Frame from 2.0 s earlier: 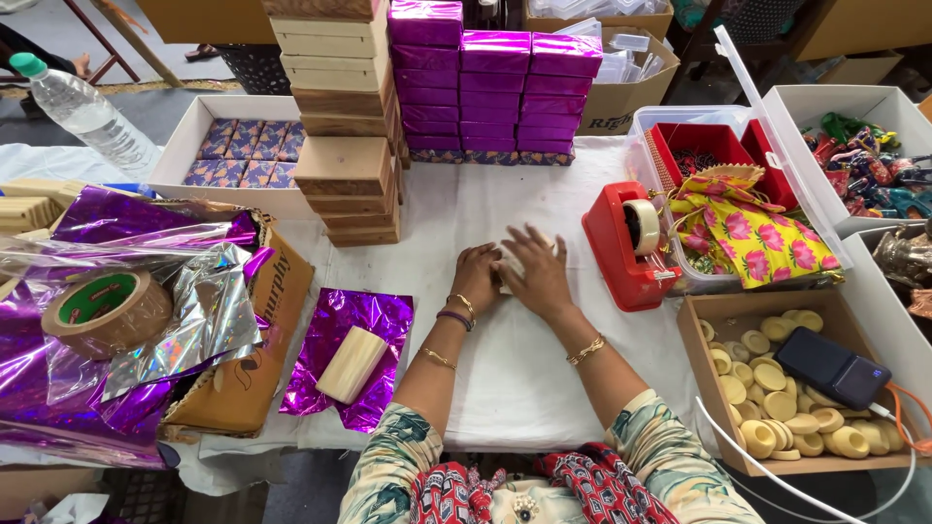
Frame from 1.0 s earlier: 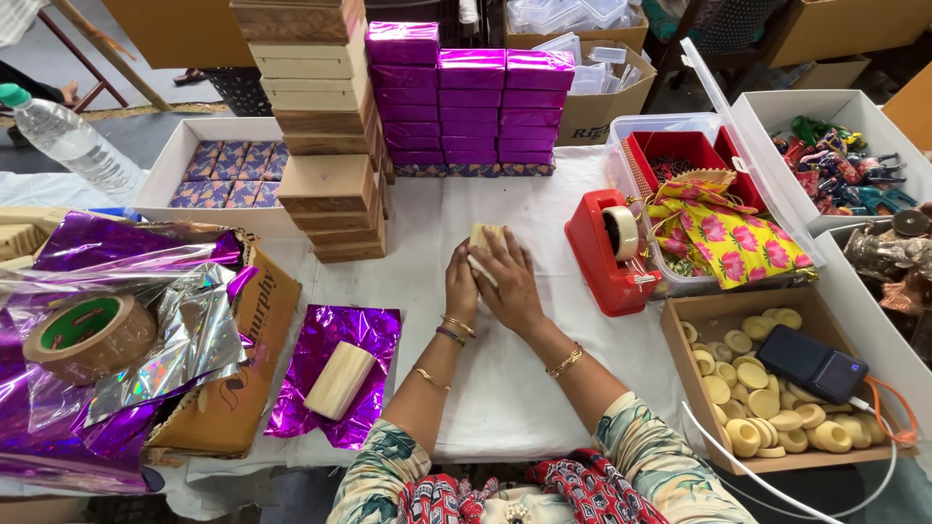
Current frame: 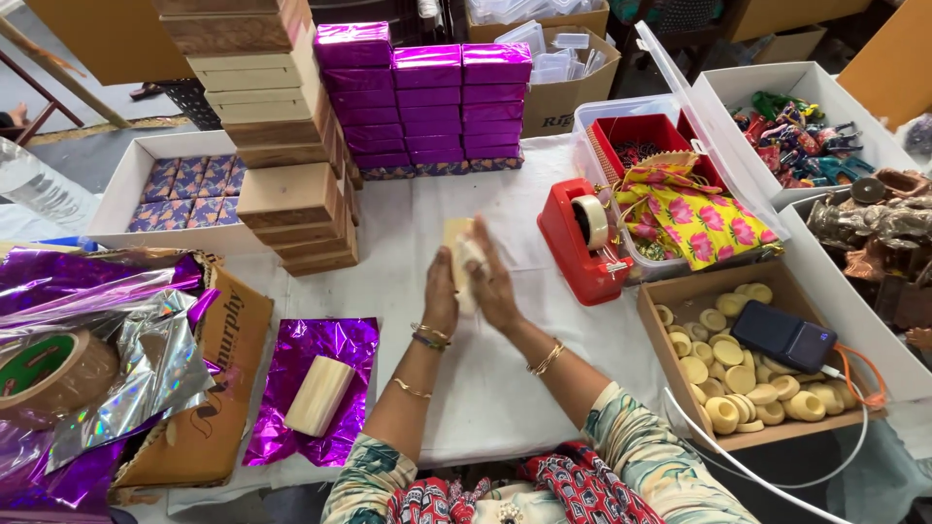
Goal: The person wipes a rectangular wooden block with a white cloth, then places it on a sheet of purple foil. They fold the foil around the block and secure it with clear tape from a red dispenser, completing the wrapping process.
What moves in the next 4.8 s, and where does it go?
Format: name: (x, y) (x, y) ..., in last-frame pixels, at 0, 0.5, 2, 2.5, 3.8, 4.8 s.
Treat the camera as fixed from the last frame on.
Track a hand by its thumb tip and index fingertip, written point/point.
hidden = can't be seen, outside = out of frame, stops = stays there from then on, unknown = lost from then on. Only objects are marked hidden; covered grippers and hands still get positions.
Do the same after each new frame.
wooden box base with two round recesses: (460, 253) (479, 276) (464, 283) (473, 280) (508, 272) (505, 285)
wooden box lid: (460, 249) (476, 272) (467, 283) (476, 280) (510, 269) (507, 282)
white wiping cloth: (472, 255) (497, 247) (457, 251) (474, 243) (530, 247) (510, 242)
left hand: (444, 253)/(467, 251) (475, 257)/(487, 250) (444, 251)/(470, 252) (445, 252)/(474, 248) (483, 259)/(505, 261) (483, 265)/(508, 274)
right hand: (475, 254)/(476, 222) (502, 234)/(504, 210) (462, 267)/(450, 240) (473, 255)/(468, 228) (541, 223)/(505, 208) (507, 234)/(507, 203)

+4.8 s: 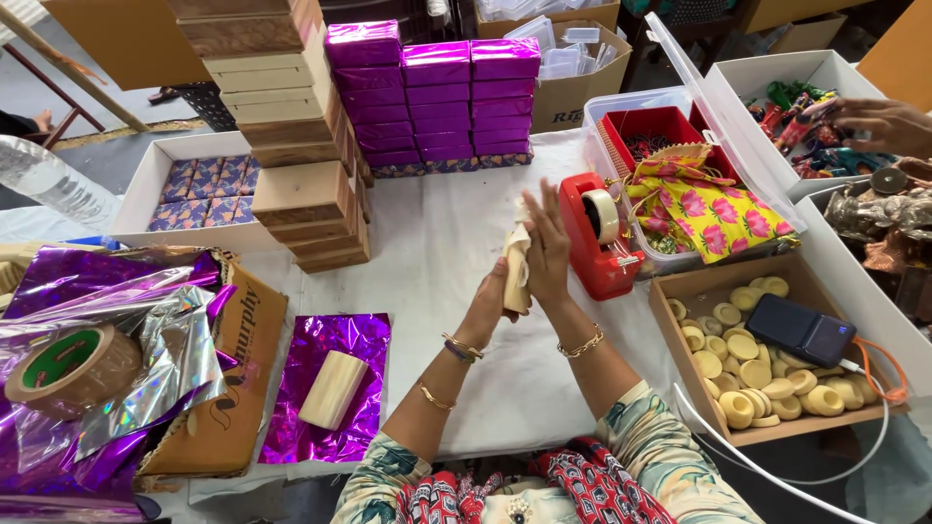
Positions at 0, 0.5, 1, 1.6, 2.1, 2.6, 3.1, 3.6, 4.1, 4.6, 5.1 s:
wooden box base with two round recesses: (515, 281) (518, 275) (489, 249) (483, 242) (471, 239) (499, 227) (471, 262) (437, 254) (457, 258) (483, 268) (484, 279)
wooden box lid: (517, 278) (521, 273) (491, 245) (486, 239) (472, 235) (499, 220) (472, 258) (439, 250) (458, 254) (481, 264) (484, 274)
white wiping cloth: (520, 237) (532, 232) (508, 254) (454, 239) (503, 265) (529, 249) (467, 267) (454, 283) (462, 246) (491, 245) (489, 263)
left hand: (493, 261)/(519, 270) (502, 263)/(520, 264) (493, 256)/(481, 241) (490, 248)/(457, 214) (472, 239)/(459, 231) (454, 246)/(465, 225) (450, 249)/(450, 228) (419, 247)/(431, 233) (436, 249)/(448, 242) (482, 254)/(474, 246) (461, 251)/(465, 244)
right hand: (518, 230)/(517, 198) (532, 229)/(522, 202) (517, 256)/(495, 246) (503, 251)/(477, 250) (494, 252)/(501, 253) (508, 243)/(524, 211) (479, 274)/(469, 240) (451, 302)/(437, 261) (466, 280)/(449, 251) (500, 249)/(486, 228) (498, 251)/(473, 256)

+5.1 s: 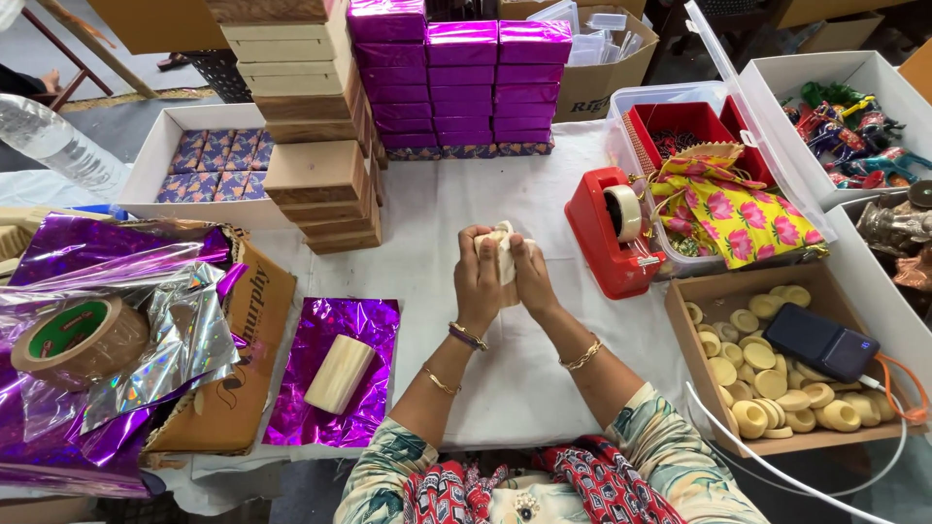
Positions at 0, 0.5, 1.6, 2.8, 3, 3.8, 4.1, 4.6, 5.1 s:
wooden box base with two round recesses: (499, 266) (455, 245) (516, 241) (523, 271) (529, 270) (509, 250) (504, 248) (509, 250) (527, 260)
wooden box lid: (499, 262) (458, 240) (516, 237) (520, 268) (528, 267) (509, 245) (503, 242) (507, 247) (527, 257)
white wiping cloth: (505, 250) (489, 269) (519, 206) (543, 242) (544, 231) (539, 229) (526, 228) (529, 211) (562, 206)
left hand: (479, 237)/(482, 230) (423, 230)/(431, 218) (514, 246)/(492, 214) (517, 251)/(507, 237) (522, 253)/(526, 242) (497, 246)/(475, 225) (498, 238)/(498, 232) (497, 244)/(494, 228) (515, 250)/(507, 227)
right hand: (516, 239)/(489, 243) (470, 268)/(468, 260) (540, 228)/(523, 209) (546, 223)/(529, 232) (551, 218)/(554, 242) (530, 220)/(513, 229) (545, 214)/(527, 209) (520, 232)/(524, 206) (553, 222)/(548, 205)

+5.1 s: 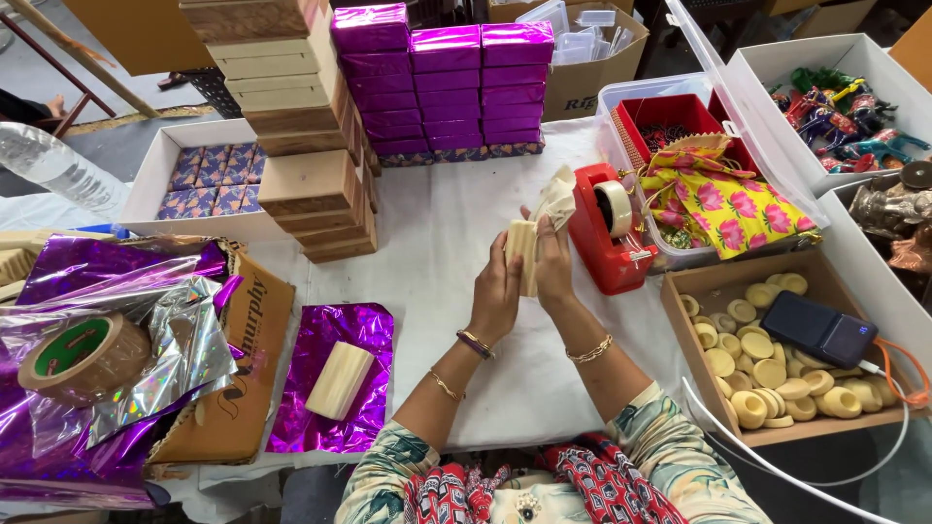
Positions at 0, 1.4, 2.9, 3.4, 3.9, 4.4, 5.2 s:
wooden box base with two round recesses: (521, 259) (476, 234) (505, 230) (486, 224) (476, 236) (478, 231) (489, 236)
wooden box lid: (521, 256) (476, 230) (505, 226) (487, 220) (476, 230) (477, 223) (488, 230)
white wiping cloth: (553, 202) (495, 282) (528, 212) (512, 232) (509, 275) (687, 226) (690, 246)
left hand: (508, 250)/(499, 227) (474, 239)/(451, 209) (498, 247)/(491, 231) (484, 236)/(462, 213) (468, 235)/(440, 212) (463, 232)/(439, 215) (478, 233)/(457, 230)
right hand: (544, 219)/(540, 203) (498, 252)/(475, 243) (531, 225)/(506, 225) (517, 236)/(515, 236) (515, 240)/(498, 234) (681, 238)/(713, 222) (693, 256)/(722, 251)

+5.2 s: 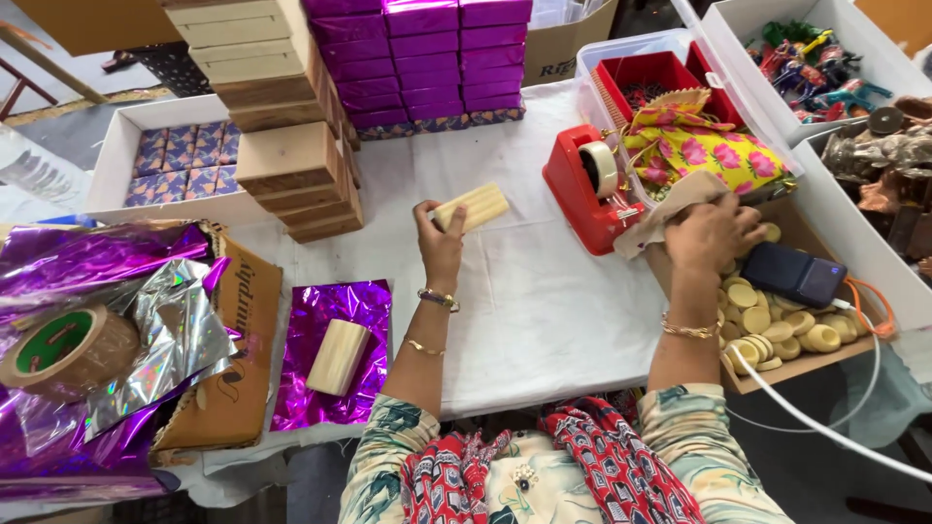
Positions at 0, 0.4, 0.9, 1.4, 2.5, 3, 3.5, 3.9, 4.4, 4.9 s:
wooden box base with two round recesses: (470, 211) (466, 235) (466, 231) (473, 233) (470, 234) (468, 228) (472, 237) stops
wooden box lid: (469, 205) (465, 228) (466, 223) (472, 228) (470, 227) (478, 238) (494, 253) (522, 218) stops
white wiping cloth: (668, 213) (670, 225) (686, 208) (659, 218) (676, 232) stops
left hand: (459, 208)/(438, 207) (459, 219)/(438, 217) (461, 216)/(443, 214) (490, 253)/(469, 214) (456, 250)/(448, 217) (467, 268)/(457, 235) (456, 261)/(457, 215) (454, 262)/(459, 224) stops
right hand: (672, 222)/(700, 216) (633, 254)/(662, 223) (702, 220)/(701, 214) (643, 223)/(658, 212) (488, 249)/(493, 200) (490, 250)/(484, 207) (488, 279)/(479, 260) (536, 264)/(538, 242) (704, 308)/(706, 271) (687, 289)/(688, 269)

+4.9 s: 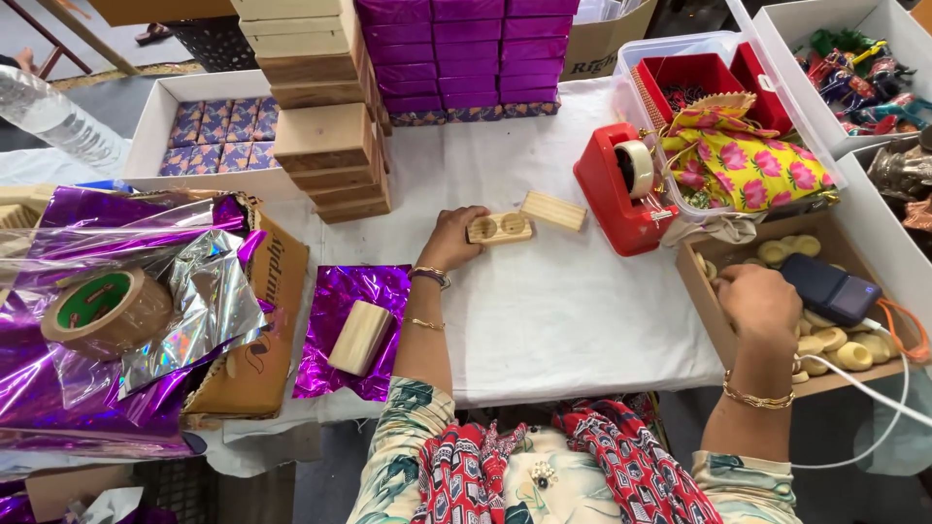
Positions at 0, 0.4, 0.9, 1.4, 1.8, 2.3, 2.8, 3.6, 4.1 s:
wooden box lid: (553, 211) (553, 211) (553, 211) (553, 211) (538, 217) (518, 236) (508, 228) stops
small round wooden cup: hidden hidden (532, 220) (485, 230) (485, 230) (485, 230) hidden hidden hidden
small round wooden cup: hidden hidden (550, 215) (511, 220) (510, 223) (510, 223) hidden hidden hidden
pale rounded wooden block: (360, 338) (360, 338) (360, 338) (360, 338) (360, 338) (360, 338) (360, 338) (366, 321) (359, 318)
purple foil sheet: (352, 332) (352, 332) (352, 332) (352, 332) (352, 332) (352, 332) (352, 332) (352, 332) (385, 298)
left hand: (482, 250)/(487, 214) (482, 249)/(487, 213) (489, 252)/(484, 218) (487, 256)/(482, 220) (488, 254)/(481, 220) (484, 256)/(482, 219) (494, 256)/(486, 224) (404, 308)/(359, 274) (378, 331)/(346, 305)
right hand: (720, 291)/(722, 270) (712, 289)/(728, 262) (530, 222)/(533, 207) (498, 221)/(504, 211) (521, 234)/(519, 222) (536, 256)/(540, 228) (516, 250)/(520, 207) (468, 260)/(466, 240) (424, 240)/(428, 238)

